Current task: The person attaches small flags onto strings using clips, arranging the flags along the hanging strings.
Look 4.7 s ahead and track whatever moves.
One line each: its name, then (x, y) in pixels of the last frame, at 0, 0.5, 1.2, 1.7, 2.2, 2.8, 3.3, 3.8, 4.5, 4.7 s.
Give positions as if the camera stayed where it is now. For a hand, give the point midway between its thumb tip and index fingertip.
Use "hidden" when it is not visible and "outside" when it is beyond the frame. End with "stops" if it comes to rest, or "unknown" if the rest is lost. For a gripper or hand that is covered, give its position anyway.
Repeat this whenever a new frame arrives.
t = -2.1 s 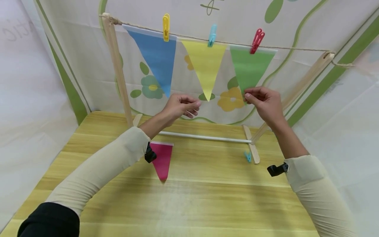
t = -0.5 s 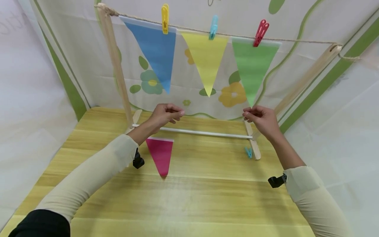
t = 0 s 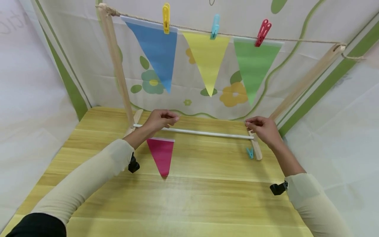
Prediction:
pink triangular flag: (162, 153) (162, 153) (162, 153) (162, 153) (163, 154) (173, 149) (172, 151) (178, 144) (187, 142) (188, 140)
light blue clothespin: (250, 153) (250, 153) (250, 153) (250, 153) (249, 154) (249, 155) (248, 153) (245, 148) (244, 145) (245, 143)
left hand: (178, 118) (170, 126) (161, 134) (156, 136) (155, 137) (158, 139) (163, 135) (167, 130) (174, 128) (176, 127)
right hand: (247, 122) (248, 135) (251, 148) (250, 151) (245, 149) (244, 150) (243, 147) (242, 144) (242, 141) (242, 139)

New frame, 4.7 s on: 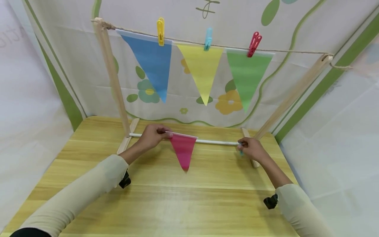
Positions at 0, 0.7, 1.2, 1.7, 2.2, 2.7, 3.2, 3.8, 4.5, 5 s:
pink triangular flag: (184, 148) (190, 143) (193, 138) (196, 136) (201, 131) (207, 127) (213, 127) (224, 122) (230, 116) (237, 111)
light blue clothespin: (241, 150) (243, 142) (247, 135) (247, 129) (251, 122) (255, 118) (261, 112) (264, 104) (268, 93) (269, 86)
left hand: (172, 135) (178, 130) (182, 126) (184, 123) (186, 117) (193, 111) (199, 109) (208, 103) (214, 96) (221, 91)
right hand: (239, 145) (241, 138) (245, 129) (246, 125) (250, 117) (253, 112) (259, 106) (263, 97) (269, 85) (270, 77)

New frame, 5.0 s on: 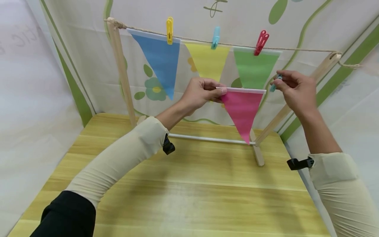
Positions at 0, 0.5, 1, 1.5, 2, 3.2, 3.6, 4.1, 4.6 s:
pink triangular flag: (243, 109) (247, 106) (255, 105) (263, 99) (277, 93) (291, 86) (297, 80) (299, 78) (300, 76)
light blue clothespin: (275, 84) (284, 74) (296, 64) (301, 53) (306, 41) (316, 30) (313, 35) (314, 39) (314, 44)
left hand: (227, 89) (233, 86) (242, 84) (251, 77) (264, 70) (282, 63) (286, 58) (286, 56) (287, 53)
right hand: (277, 76) (286, 65) (300, 52) (305, 40) (313, 24) (323, 13) (318, 21) (323, 22) (322, 24)

